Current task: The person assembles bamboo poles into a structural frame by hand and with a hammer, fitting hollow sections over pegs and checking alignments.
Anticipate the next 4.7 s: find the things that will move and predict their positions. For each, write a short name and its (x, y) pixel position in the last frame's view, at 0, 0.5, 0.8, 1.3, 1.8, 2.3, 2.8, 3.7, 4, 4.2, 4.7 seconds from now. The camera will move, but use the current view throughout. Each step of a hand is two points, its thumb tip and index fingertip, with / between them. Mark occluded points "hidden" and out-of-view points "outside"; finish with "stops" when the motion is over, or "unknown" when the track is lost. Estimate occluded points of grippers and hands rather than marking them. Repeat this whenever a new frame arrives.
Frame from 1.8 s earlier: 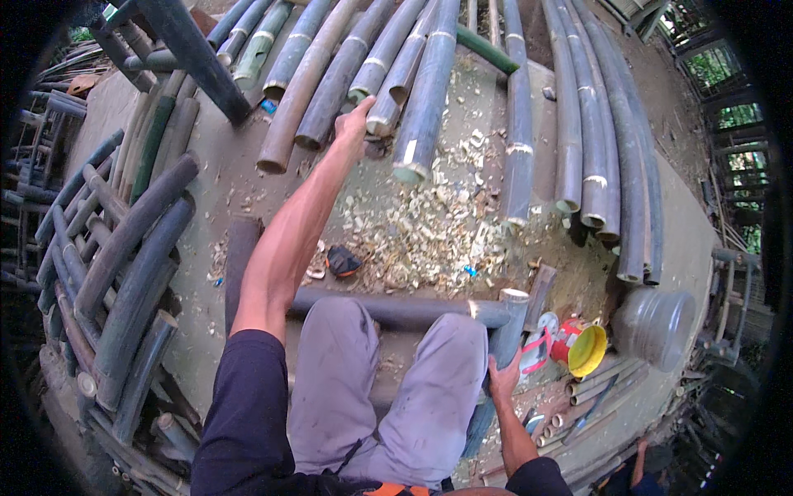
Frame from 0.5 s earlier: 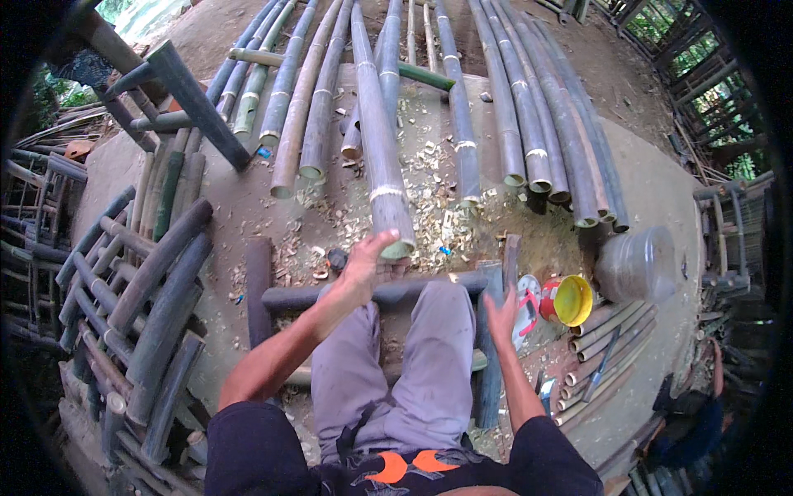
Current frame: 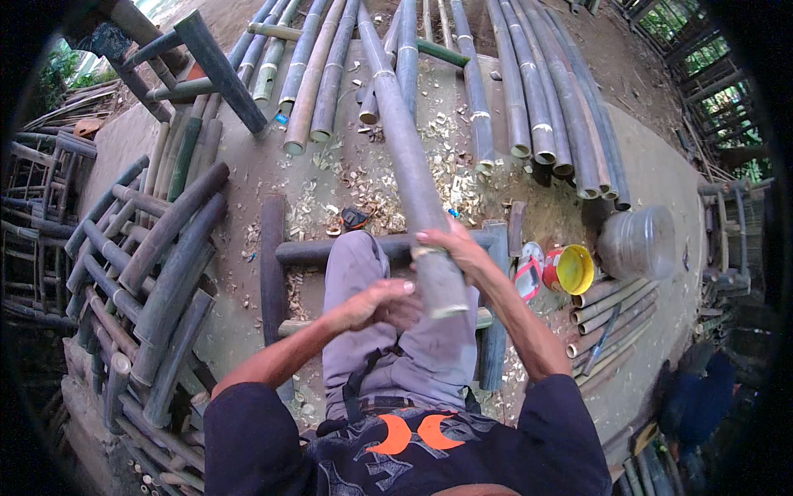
long grey-purple bamboo pole: (399, 130) (446, 188) (451, 197) (531, 193) (534, 200) (527, 124) stops
long bamboo frame with green crosspiece: (441, 53) (441, 53) (441, 53) (441, 53) (441, 53) (441, 53) (457, 56) (444, 54) stops
left hand: (409, 281)/(420, 287) (440, 171)/(456, 182) (481, 277)/(483, 280) (533, 281)/(527, 274) (371, 216)/(369, 207) (300, 248)/(293, 240) (317, 247)/(313, 243) (328, 130)/(326, 110) (338, 147)/(328, 115) (346, 149)/(326, 117) (337, 144)/(311, 121)
right hand: (417, 235)/(421, 216) (507, 433)/(538, 371) (472, 465)/(506, 434) (459, 446)/(489, 433) (509, 366)/(525, 350) (480, 270)/(497, 249) (484, 160)/(503, 156) (479, 157)/(498, 155) stops

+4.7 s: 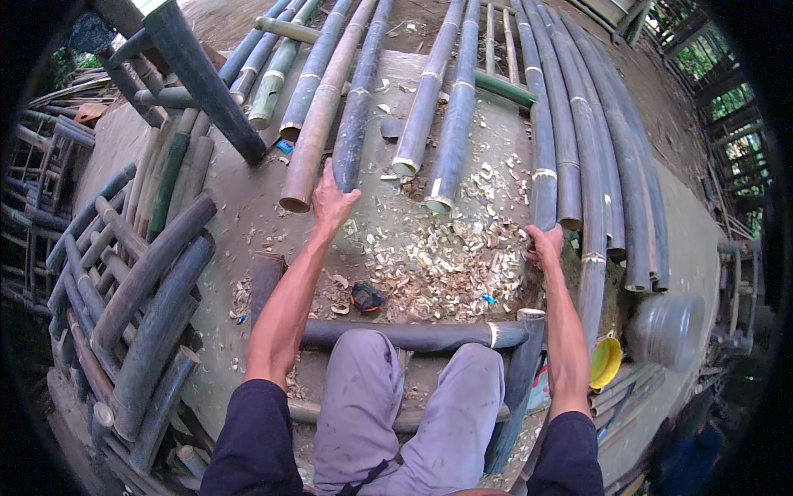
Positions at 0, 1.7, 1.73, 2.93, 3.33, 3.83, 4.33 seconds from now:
dark speckled bamboo pole: (359, 92) (368, 77) (367, 78) (354, 100) stops
pale bamboo pole with side hole: (432, 77) (432, 77) (432, 77) (409, 77) (402, 82) (381, 95) (381, 95)
left hand: (356, 192)/(324, 158) (344, 191)/(317, 162) (346, 191)/(318, 161) (393, 159)/(383, 163) (368, 168)/(398, 171) (349, 205)/(324, 189) (310, 287)/(284, 267)

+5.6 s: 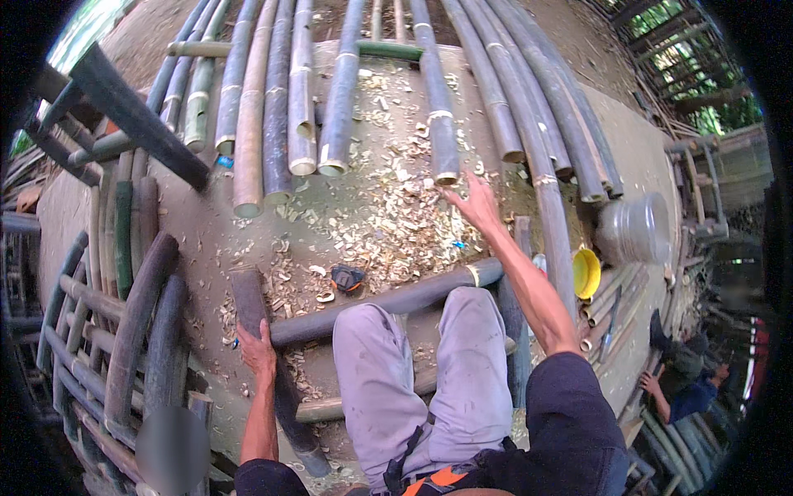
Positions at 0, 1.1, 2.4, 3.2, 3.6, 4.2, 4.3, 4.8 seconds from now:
long grey-purple bamboo pole: (535, 146) (483, 187) (499, 199) (497, 200) (492, 182) (485, 171) (485, 165) (484, 163)
left hand: (262, 322)/(236, 323) (506, 379)/(507, 377) (510, 385)/(514, 375) (498, 371)/(505, 369) (507, 364)/(507, 361) (491, 360)/(491, 359) stops
right hand: (455, 197)/(477, 170) (508, 362)/(525, 324) (485, 443)/(524, 405) (483, 427)/(520, 392) (474, 426)/(508, 387) (459, 425)/(493, 385) stops

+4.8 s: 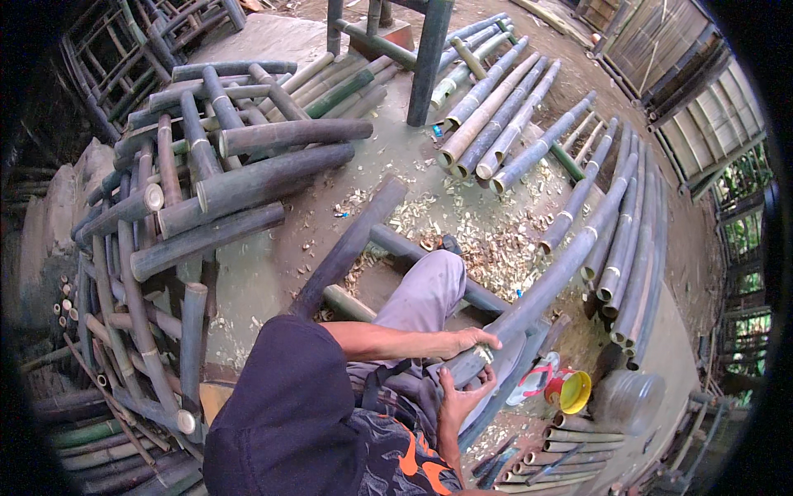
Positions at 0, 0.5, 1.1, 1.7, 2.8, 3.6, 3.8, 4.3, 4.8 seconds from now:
long grey-purple bamboo pole: (572, 258) (567, 261) (565, 257) (563, 258) (518, 245) (498, 271) (491, 264) (505, 250) (508, 251)
dark bamboo frame with pale rail: (403, 254) (403, 254) (403, 254) (403, 254) (403, 254) (403, 254) (403, 254) (427, 296) (435, 301)
left hand: (501, 346)/(494, 353) (500, 345)/(494, 351) (498, 344)/(493, 349) (495, 344)/(492, 348) (358, 353)/(360, 315) (367, 356)/(365, 318) (364, 350)/(364, 314) (354, 337)/(353, 301) (357, 338)/(359, 301)
right hand: (444, 371)/(486, 366) (444, 370)/(485, 364) (443, 367)/(483, 360) (441, 367)/(480, 361) (502, 247)/(492, 251) (507, 260)/(493, 264) (486, 281)/(493, 283) (436, 439)/(465, 447) (435, 438)/(461, 444)

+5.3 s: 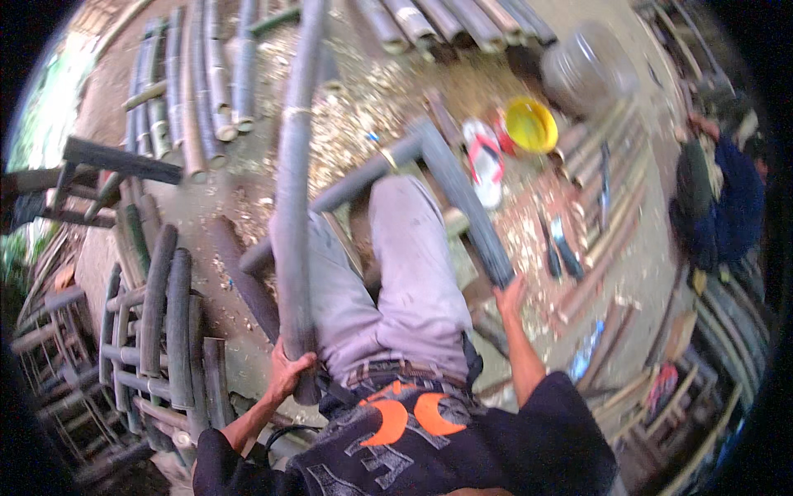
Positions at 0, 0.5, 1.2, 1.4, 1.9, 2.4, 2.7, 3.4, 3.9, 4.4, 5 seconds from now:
long grey-purple bamboo pole: (294, 155) (317, 101) (388, 60) (405, 40) (406, 16) stops
dark bamboo frame with pale rail: (347, 229) (347, 201) (347, 201) (347, 201) (347, 201) (349, 244) (333, 243) (354, 210) (331, 242) (344, 278) (353, 261)
left hand: (312, 357)/(299, 337) (343, 252)/(346, 246) (367, 194)/(365, 189) (336, 217)/(335, 212) (259, 275)/(256, 271) (293, 360)/(290, 359) (287, 365)/(284, 363) (251, 386)/(250, 379) (251, 400)/(247, 389) (325, 374)/(317, 371) (290, 327)/(278, 329)
right hand: (494, 287)/(518, 269) (406, 279)/(418, 243) (423, 194)/(447, 175) (450, 146)/(463, 144) (484, 213)/(504, 198) (493, 297)/(516, 274) (490, 298)/(509, 275) (475, 294)/(481, 275) (488, 293)/(503, 273) (535, 294)/(547, 274) (497, 263)/(499, 243)

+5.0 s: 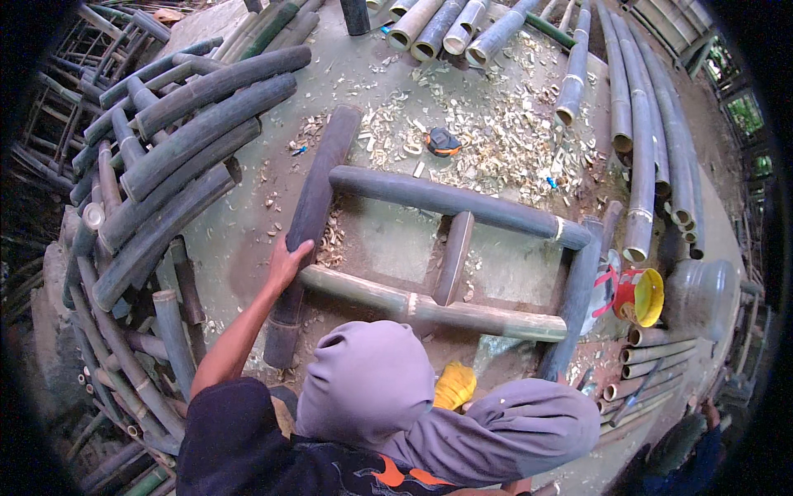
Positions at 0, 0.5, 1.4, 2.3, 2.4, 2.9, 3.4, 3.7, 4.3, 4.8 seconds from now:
dark bamboo frame with pale rail: (454, 258) (447, 253) (210, 179) (157, 121) (166, 122) (173, 128) stops
left hand: (312, 244)/(295, 233) (324, 237)/(292, 226) (153, 243)/(135, 234) (144, 273)/(137, 288) (140, 266)/(135, 284) (143, 239)/(116, 248) (314, 184)/(293, 162) (315, 190)/(293, 167) (312, 195)/(291, 169) (309, 193)/(290, 170)
right hand: (538, 381)/(557, 367) (452, 275)/(462, 257) (279, 181)/(299, 153) (179, 136)/(183, 105) (187, 132)/(181, 101) (401, 65)/(406, 44) outside outside outside outside

